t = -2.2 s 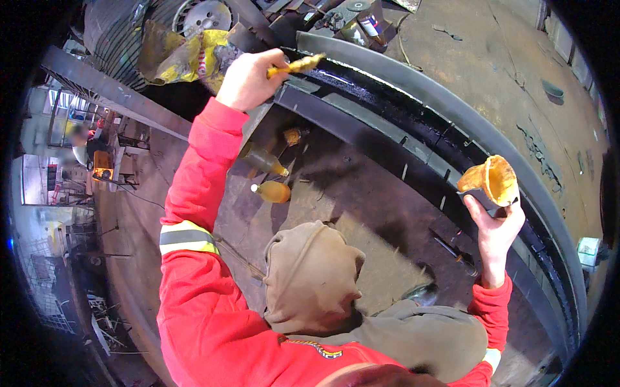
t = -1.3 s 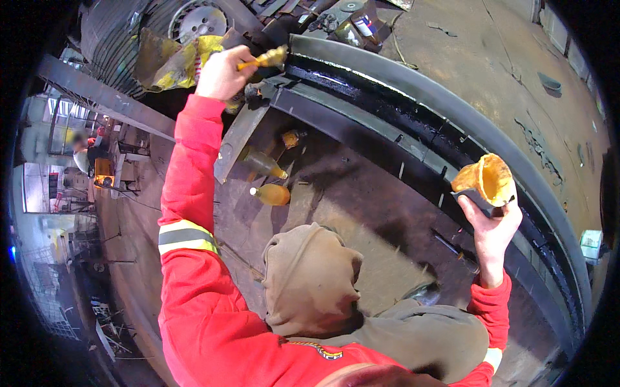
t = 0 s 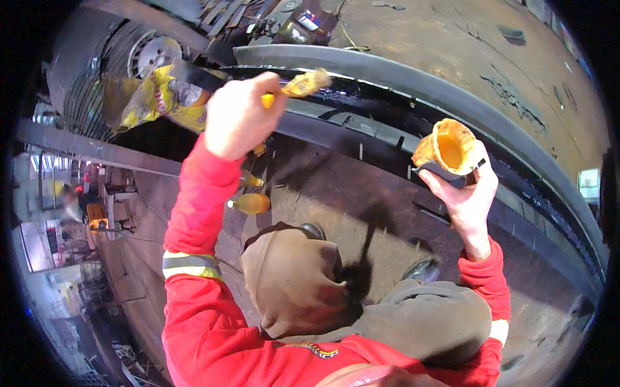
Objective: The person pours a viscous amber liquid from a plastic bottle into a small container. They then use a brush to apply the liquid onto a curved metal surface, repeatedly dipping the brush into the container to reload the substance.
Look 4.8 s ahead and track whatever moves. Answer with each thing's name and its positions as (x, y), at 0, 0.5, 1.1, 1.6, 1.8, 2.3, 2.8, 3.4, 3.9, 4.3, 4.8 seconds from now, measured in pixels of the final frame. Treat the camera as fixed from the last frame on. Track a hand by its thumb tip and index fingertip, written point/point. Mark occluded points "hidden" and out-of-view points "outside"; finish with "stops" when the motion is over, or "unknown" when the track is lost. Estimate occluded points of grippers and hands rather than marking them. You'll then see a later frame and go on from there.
yellow-handled paintbrush: (298, 87) (364, 101) (316, 78) (369, 16) (302, 8) (296, 29) (309, 12) (286, 45) (238, 47) (239, 59) (280, 62)
small black cup with amber-coated rim: (449, 150) (453, 150) (462, 106) (406, 61) (387, 51) (365, 48) (374, 46) (403, 29) (443, 33) (475, 60) (477, 62)
left hand: (279, 91)/(273, 88) (334, 106)/(335, 99) (290, 85)/(288, 75) (327, 12)/outside (269, 6)/(276, 6) (263, 34)/(268, 37) (276, 32)/(274, 23) (241, 62)/(248, 59) (216, 37)/(209, 43) (232, 47)/(230, 42) (272, 52)/(271, 47)
right hand: (425, 171)/(449, 137) (430, 168)/(459, 146) (445, 129)/(466, 92) (405, 97)/(411, 37) (381, 82)/(395, 34) (366, 73)/(377, 32) (372, 69)/(387, 32) (386, 44)/(417, 32) (423, 51)/(446, 32) (449, 78)/(480, 50) (452, 76)/(478, 54)

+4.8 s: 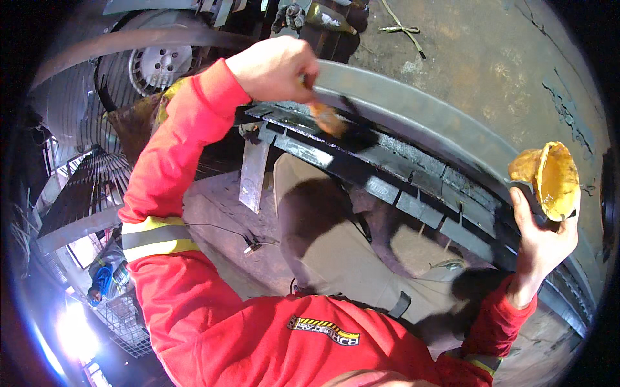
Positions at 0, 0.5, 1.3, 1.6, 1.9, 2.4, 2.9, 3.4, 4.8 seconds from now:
yellow-handled paintbrush: (323, 114) (351, 126) (279, 107) (389, 133) (307, 100) (329, 125) (388, 150) (406, 153) (251, 100)
small black cup with amber-coated rim: (548, 184) (548, 196) (549, 202) (549, 199) (552, 207) (561, 187) (564, 193) (564, 188) (554, 187)
left hand: (310, 101)/(306, 88) (332, 116)/(325, 103) (270, 91)/(264, 78) (364, 121)/(355, 103) (301, 85)/(296, 69) (320, 107)/(311, 87) (380, 133)/(373, 114) (400, 135)/(392, 117) (245, 90)/(244, 82)
right hand: (516, 191)/(555, 168) (514, 204)/(558, 179) (517, 206)/(561, 178) (511, 207)/(556, 185) (517, 213)/(564, 189) (525, 196)/(569, 172) (528, 203)/(568, 179) (528, 201)/(569, 177) (526, 196)/(568, 174)

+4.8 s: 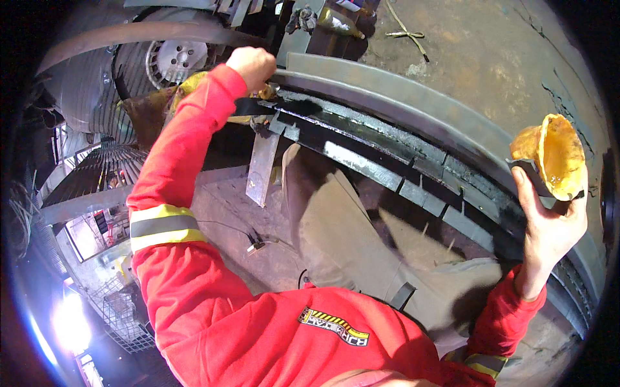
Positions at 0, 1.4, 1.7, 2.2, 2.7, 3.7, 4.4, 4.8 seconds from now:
yellow-handled paintbrush: (265, 91) (252, 85) (268, 86) (248, 93) (274, 96) (430, 159) (387, 129) (378, 126)
small black cup with amber-coated rim: (551, 159) (545, 153) (547, 155) (545, 152) (543, 154) (454, 146) (453, 133) (453, 117)
left hand: (260, 81)/(260, 74) (243, 74)/(240, 74) (263, 77)/(256, 77) (238, 88)/(234, 84) (271, 88)/(262, 86) (395, 148)/(397, 132) (351, 133)/(350, 118) (330, 134)/(333, 126)
right hand: (525, 170)/(563, 144) (516, 167)/(551, 143) (518, 168)/(554, 143) (519, 167)/(555, 141) (516, 166)/(553, 140) (443, 178)/(472, 125) (444, 164)/(471, 118) (439, 150)/(469, 106)

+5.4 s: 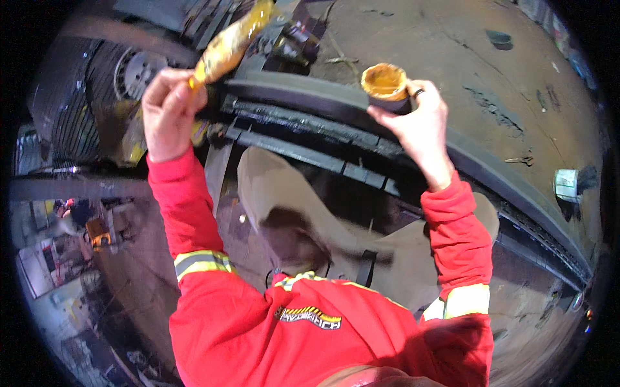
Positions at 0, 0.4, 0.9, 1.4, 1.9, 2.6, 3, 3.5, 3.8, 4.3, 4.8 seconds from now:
yellow-handled paintbrush: (227, 48) (247, 82) (244, 94) (315, 112) (279, 107) (352, 126) (293, 115) (263, 124) (303, 145) (226, 133) (242, 109)
small black cup with amber-coated rim: (387, 88) (396, 87) (411, 81) (419, 81) (424, 78) (425, 75) (424, 74) (423, 74) (420, 75) (416, 75) (423, 72)
left hand: (180, 89)/(189, 78) (209, 101)/(215, 97) (218, 95)/(217, 93) (298, 98)/(297, 91) (278, 100)/(279, 90) (339, 111)/(336, 104) (281, 110)/(278, 102) (246, 131)/(241, 125) (285, 169)/(284, 172) (222, 148)/(217, 149) (231, 114)/(228, 111)
right hand: (374, 110)/(400, 84) (383, 107)/(407, 81) (397, 102)/(420, 76) (409, 101)/(426, 75) (415, 99)/(433, 72) (414, 98)/(437, 72) (412, 95)/(436, 68) (411, 93)/(433, 70) (409, 94)/(431, 71) (406, 92)/(427, 70) (409, 91)/(433, 68)

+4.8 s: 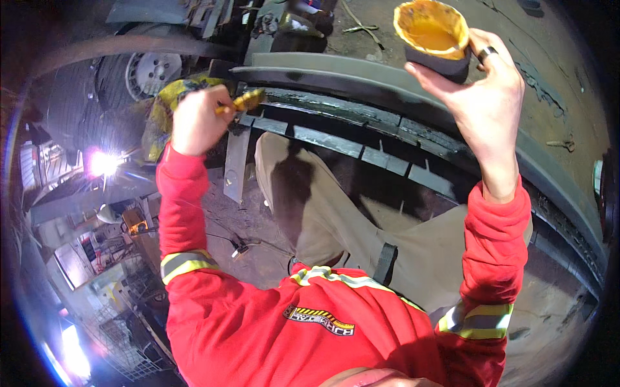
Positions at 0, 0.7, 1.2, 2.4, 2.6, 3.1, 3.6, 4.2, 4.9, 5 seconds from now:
yellow-handled paintbrush: (242, 102) (320, 92) (340, 8) (331, 20) (324, 2) (334, 46) (182, 34) (309, 45) (195, 68) (195, 67)
small black cup with amber-coated rim: (434, 39) (449, 35) (423, 50) (418, 44) (413, 45) (423, 40) (432, 35) (390, 54) (451, 29) (453, 27)
left hand: (231, 108)/(228, 106) (305, 82)/(305, 75) (277, 18)/outside (299, 41)/(288, 34) (285, 33)/(277, 26) (290, 76)/(282, 67) (155, 94)/(160, 85) (272, 80)/(267, 71) (179, 109)/(179, 103) (179, 107)/(178, 102)
right hand: (419, 64)/(446, 32) (435, 61)/(465, 32) (416, 78)/(432, 28) (407, 76)/(428, 32) (403, 76)/(425, 34) (405, 69)/(437, 34) (408, 60)/(447, 38) (372, 88)/(402, 52) (423, 50)/(449, 33) (424, 49)/(450, 33)

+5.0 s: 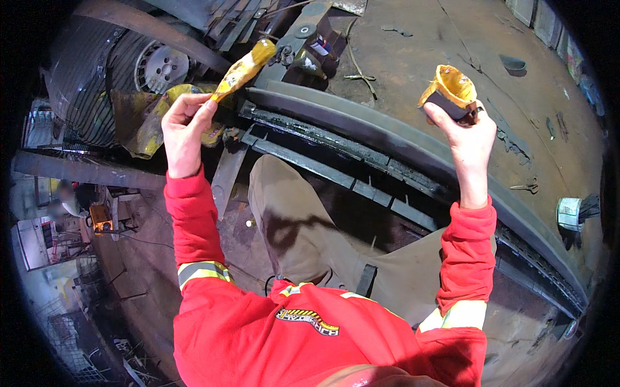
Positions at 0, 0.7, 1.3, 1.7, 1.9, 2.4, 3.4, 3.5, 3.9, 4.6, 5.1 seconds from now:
yellow-handled paintbrush: (240, 73) (365, 127) (376, 147) (376, 149) (374, 135) (370, 143) (348, 136) (349, 135) (354, 184) (351, 186) (344, 167)
small black cup with amber-coated rim: (450, 93) (464, 104) (458, 107) (456, 108) (459, 110) (455, 108) (451, 110) (450, 109) (446, 110) (442, 106) (436, 103)
left hand: (213, 104)/(213, 99) (353, 118)/(357, 110) (362, 136)/(370, 129) (365, 137)/(372, 132) (360, 123)/(367, 117) (359, 134)/(366, 127) (334, 126)/(342, 120) (328, 128)/(338, 120) (326, 201)/(334, 197) (334, 206)/(329, 200) (327, 187)/(323, 180)
right hand: (428, 107)/(447, 96) (441, 98)/(466, 91) (442, 100)/(472, 94) (444, 105)/(473, 95) (446, 103)/(472, 93) (439, 105)/(468, 93) (433, 103)/(463, 91) (435, 105)/(463, 91) (432, 107)/(463, 94) (423, 111)/(452, 98) (420, 112)/(449, 101)

